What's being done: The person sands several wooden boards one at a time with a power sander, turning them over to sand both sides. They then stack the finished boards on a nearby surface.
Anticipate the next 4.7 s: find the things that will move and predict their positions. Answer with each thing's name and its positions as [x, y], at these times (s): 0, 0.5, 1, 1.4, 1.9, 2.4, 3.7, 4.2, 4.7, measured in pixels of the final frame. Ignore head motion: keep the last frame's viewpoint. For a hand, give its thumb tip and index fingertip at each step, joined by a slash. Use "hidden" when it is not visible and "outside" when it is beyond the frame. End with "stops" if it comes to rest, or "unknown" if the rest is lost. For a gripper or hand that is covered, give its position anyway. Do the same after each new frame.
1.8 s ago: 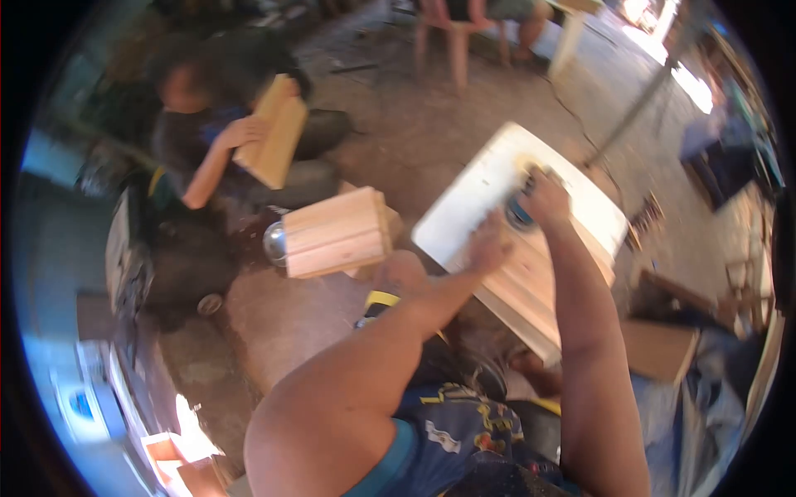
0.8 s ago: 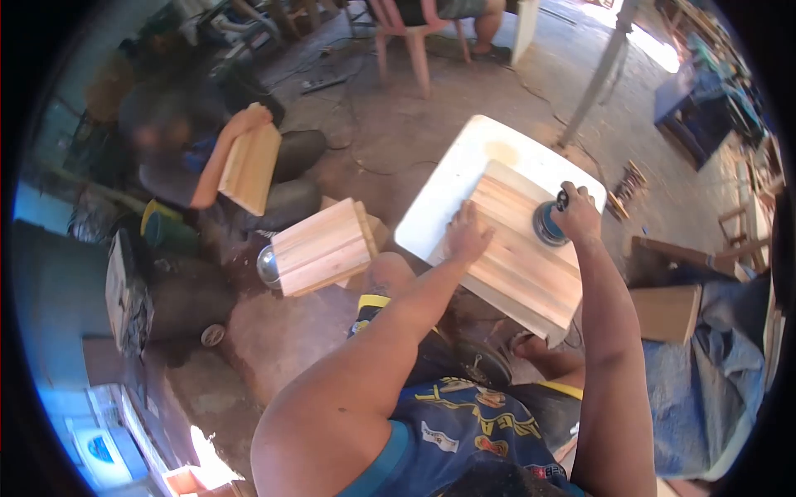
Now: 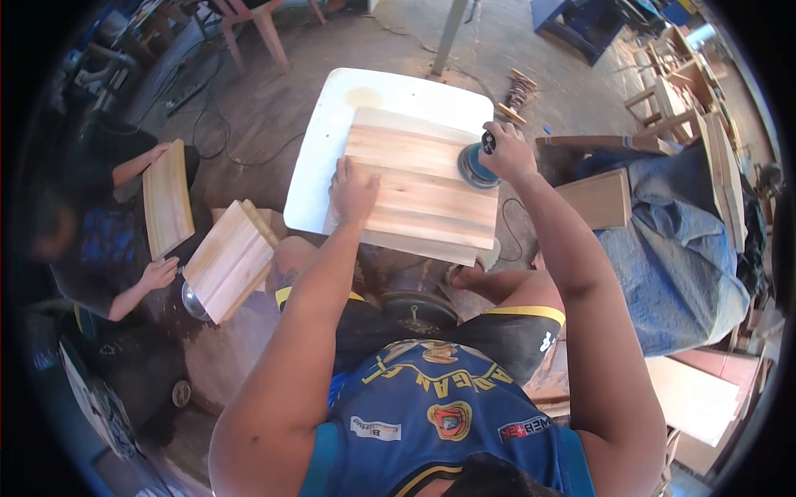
blue orbital sander: [480, 162] [380, 146] [351, 144] [411, 155] [485, 169] [491, 183] [359, 141] [432, 181] [490, 191]
left hand: [374, 178]/[344, 158] [367, 181]/[335, 157] [371, 178]/[334, 154] [374, 179]/[350, 158] [389, 163]/[367, 137] [421, 189]/[404, 156] [369, 173]/[360, 151] [406, 202]/[392, 167] [371, 201]/[346, 169]
right hand: [486, 152]/[488, 128] [378, 136]/[373, 112] [347, 133]/[340, 110] [411, 144]/[406, 119] [488, 159]/[489, 136] [496, 174]/[496, 149] [348, 150]/[341, 140] [429, 173]/[425, 144] [494, 182]/[495, 155]

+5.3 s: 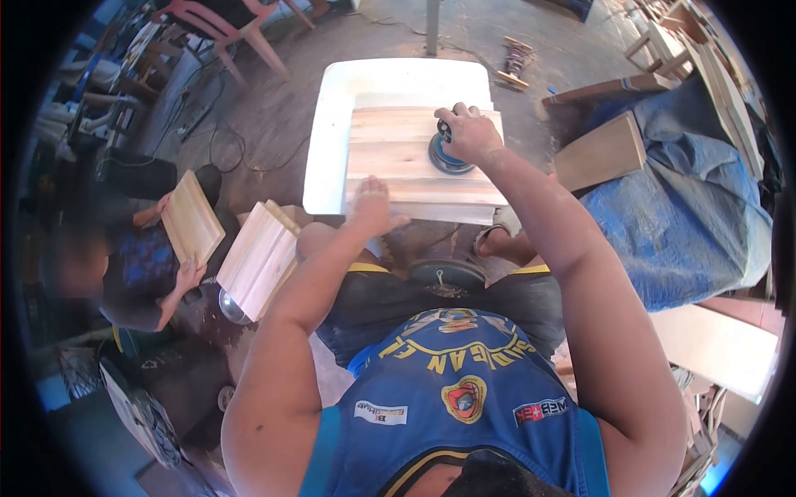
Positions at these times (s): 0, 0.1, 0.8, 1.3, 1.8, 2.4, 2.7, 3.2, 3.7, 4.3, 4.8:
blue orbital sander: [449, 150] [426, 149] [342, 157] [410, 154] [504, 161] [647, 151] [673, 174] [650, 167] [503, 135] [392, 155] [334, 167]
striped wooden board: [424, 157] [420, 156] [412, 151] [413, 160] [435, 171] [467, 174] [481, 196] [417, 170] [415, 155] [396, 154] [391, 160]
left hand: [405, 218]/[379, 181] [411, 224]/[385, 186] [427, 219]/[399, 189] [368, 184]/[339, 177] [384, 199]/[371, 208] [436, 207]/[424, 187] [421, 230]/[416, 209] [368, 208]/[366, 187] [360, 186]/[360, 182] [365, 203]/[332, 174] [372, 178]/[339, 153]
right hand: [450, 143]/[441, 118] [426, 141]/[417, 118] [337, 147]/[323, 130] [407, 149]/[395, 121] [512, 154]/[511, 123] [661, 148]/[672, 128] [688, 177]/[702, 166] [665, 164]/[680, 148] [510, 121]/[507, 90] [390, 144]/[377, 120] [331, 169]/[317, 148]

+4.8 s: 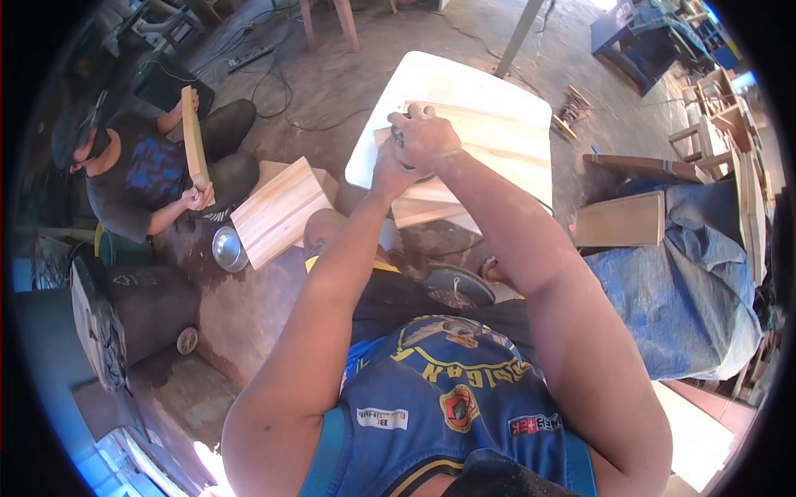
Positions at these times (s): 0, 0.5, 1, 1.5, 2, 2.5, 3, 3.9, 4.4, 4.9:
blue orbital sander: [405, 145] [505, 166] [551, 181] [474, 191] [390, 162] [489, 194] [552, 195] [414, 184] [430, 159] [540, 187]
striped wooden board: [475, 158] [481, 161] [495, 163] [488, 166] [489, 171] [492, 175] [494, 165] [484, 164] stops
left hand: [435, 169]/[411, 134] [462, 178]/[443, 143] [445, 189]/[425, 153] [435, 240]/[423, 199] [421, 189]/[404, 152] [496, 210]/[488, 173] [437, 163]/[420, 134] [376, 189]/[370, 156] [456, 187]/[440, 149] [457, 167]/[439, 133]
right hand: [403, 146]/[395, 121] [509, 158]/[507, 130] [560, 175]/[559, 147] [477, 182]/[470, 156] [387, 167]/[382, 150] [490, 186]/[481, 162] [557, 190]/[555, 161] [411, 170]/[402, 151] [432, 161]/[423, 141] [548, 182]/[545, 153]

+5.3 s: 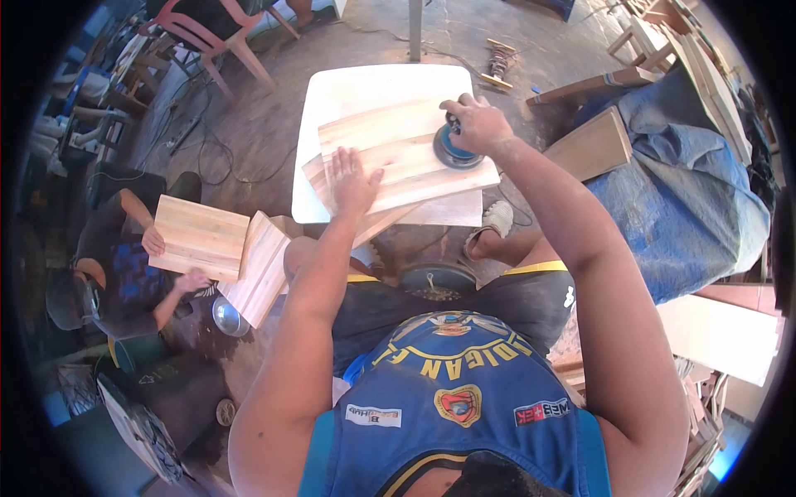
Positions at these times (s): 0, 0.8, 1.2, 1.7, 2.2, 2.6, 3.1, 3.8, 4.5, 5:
blue orbital sander: [456, 142] [323, 152] [428, 133] [420, 123] [318, 134] [355, 113] [451, 96] [414, 173] [363, 173] [479, 167]
striped wooden board: [405, 155] [399, 154] [402, 157] [398, 153] [391, 151] [395, 151] [406, 152] [404, 157] [427, 155] [410, 155]
left hand: [379, 171]/[350, 148] [362, 161]/[335, 139] [373, 170]/[337, 151] [335, 171]/[318, 159] [340, 172]/[317, 161] [347, 169]/[326, 155] [364, 170]/[340, 150] [400, 197]/[371, 155] [398, 200]/[383, 172] [424, 196]/[408, 162]
right hand: [459, 132]/[445, 106] [325, 159]/[314, 143] [427, 125]/[415, 103] [422, 109]/[409, 87] [310, 123]/[298, 109] [351, 99]/[339, 82] [452, 81]/[443, 58] [410, 161]/[397, 137] [363, 183]/[349, 168] [478, 154]/[467, 127]

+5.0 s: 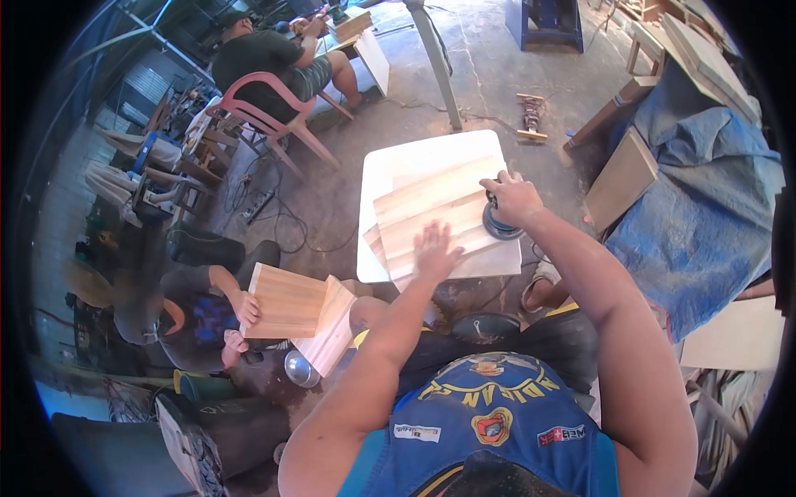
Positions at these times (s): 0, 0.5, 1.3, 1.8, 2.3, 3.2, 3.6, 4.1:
blue orbital sander: [500, 217] [472, 224] [378, 258] [476, 233] [491, 195] [373, 206] [406, 185] [476, 167]
left hand: [464, 250]/[448, 223] [411, 240]/[387, 229] [366, 257]/[379, 254] [449, 244]/[436, 222] [422, 228]/[397, 214] [408, 224]/[374, 214] [421, 228]/[399, 213] [424, 224]/[399, 209]
right hand: [497, 206]/[485, 185] [468, 213]/[454, 193] [373, 261]/[364, 243] [469, 226]/[457, 203] [488, 181]/[476, 160] [365, 197]/[355, 185] [398, 172]/[387, 157] [472, 153]/[464, 132]

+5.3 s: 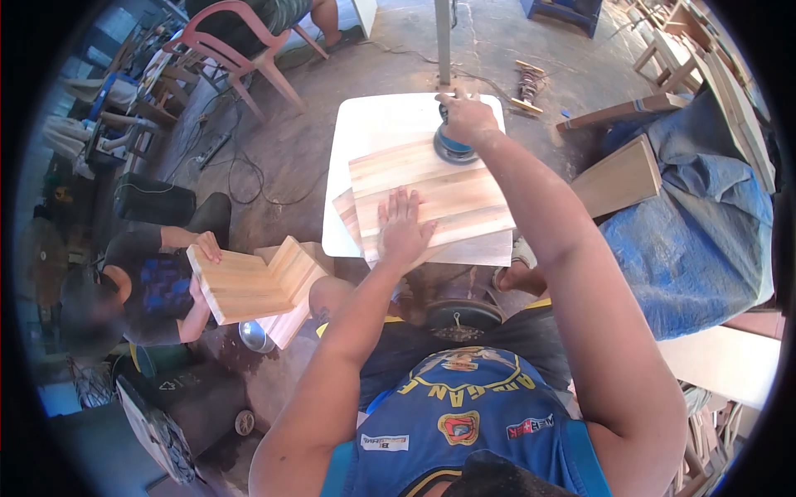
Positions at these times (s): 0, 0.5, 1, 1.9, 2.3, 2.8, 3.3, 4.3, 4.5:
blue orbital sander: [455, 140] [395, 171] [533, 169] [682, 243] [683, 256] [679, 258] [671, 258] [636, 182] [562, 150]
striped wooden board: hidden [433, 200] [443, 196] [444, 167] [435, 130] [437, 146] [445, 208] [435, 215] [430, 212]
right hand: [454, 122]/[442, 99] [388, 156]/[374, 142] [538, 168]/[538, 142] [693, 251]/[708, 245] [693, 264]/[707, 258] [690, 266]/[703, 260] [682, 266]/[697, 258] [652, 190]/[664, 171] [578, 150]/[582, 121]

